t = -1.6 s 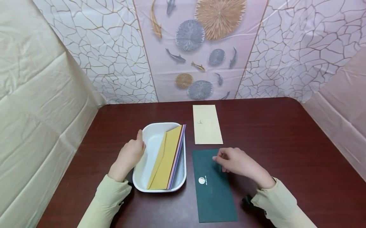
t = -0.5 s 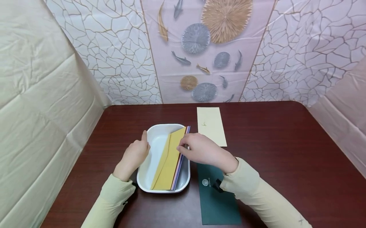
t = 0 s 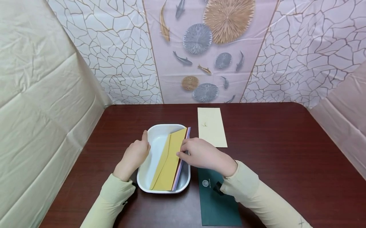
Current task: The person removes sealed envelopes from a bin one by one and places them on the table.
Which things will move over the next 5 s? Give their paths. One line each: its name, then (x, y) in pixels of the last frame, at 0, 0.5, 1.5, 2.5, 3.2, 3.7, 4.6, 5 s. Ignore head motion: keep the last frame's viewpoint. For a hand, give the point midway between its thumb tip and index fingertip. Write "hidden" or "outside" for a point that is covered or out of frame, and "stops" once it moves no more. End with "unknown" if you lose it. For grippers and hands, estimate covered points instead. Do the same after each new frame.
right hand: (183, 157) (181, 156) (178, 129) (175, 135) (170, 137) (174, 131) (186, 129) (197, 132)

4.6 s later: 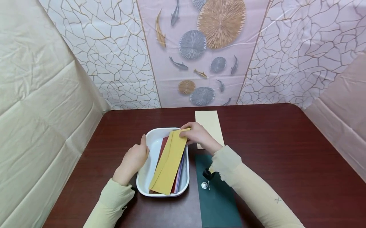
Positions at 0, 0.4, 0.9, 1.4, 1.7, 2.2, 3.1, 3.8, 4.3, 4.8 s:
yellow envelope: (170, 161) (171, 161) (176, 159) (173, 159) (173, 159) (178, 158) (216, 150) (245, 130) (264, 117) (253, 117)
right hand: (183, 132) (194, 134) (202, 138) (200, 136) (199, 136) (206, 137) (245, 136) unknown

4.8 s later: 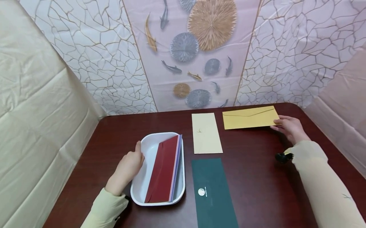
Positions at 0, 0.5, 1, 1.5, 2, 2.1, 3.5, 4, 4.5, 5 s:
right hand: (279, 118) (273, 118) (272, 119) (269, 119) (269, 120) (269, 119) (272, 117) (225, 111) (186, 124) (178, 135)

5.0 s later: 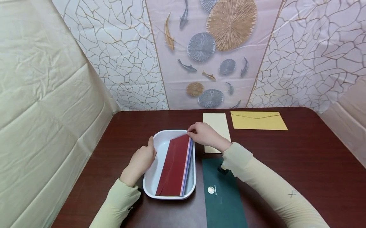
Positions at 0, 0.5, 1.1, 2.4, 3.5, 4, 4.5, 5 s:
dark red envelope: (173, 166) (173, 166) (171, 166) (170, 163) (188, 157) (192, 160) (199, 151) (223, 137)
right hand: (191, 133) (190, 135) (185, 132) (175, 135) (202, 127) (209, 130) (220, 126) (249, 122)

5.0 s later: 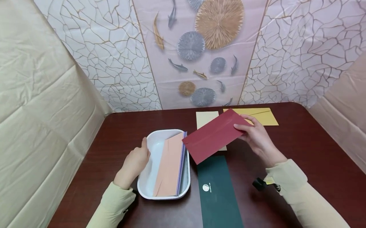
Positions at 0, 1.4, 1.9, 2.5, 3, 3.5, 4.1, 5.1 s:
dark red envelope: (216, 135) (258, 138) (257, 139) stops
right hand: (240, 119) (283, 134) (286, 135) (290, 134) (291, 133) (282, 126) (243, 117) (185, 133)

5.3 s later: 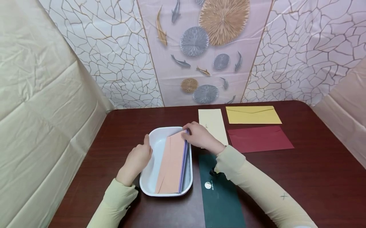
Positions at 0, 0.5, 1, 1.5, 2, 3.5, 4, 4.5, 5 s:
peach envelope: (172, 163) (171, 163) (171, 163) (170, 164) (171, 164) (164, 163) (162, 161) stops
right hand: (186, 132) (180, 139) (175, 141) (174, 140) (173, 137) (158, 123) (161, 122) (161, 143) (162, 135)

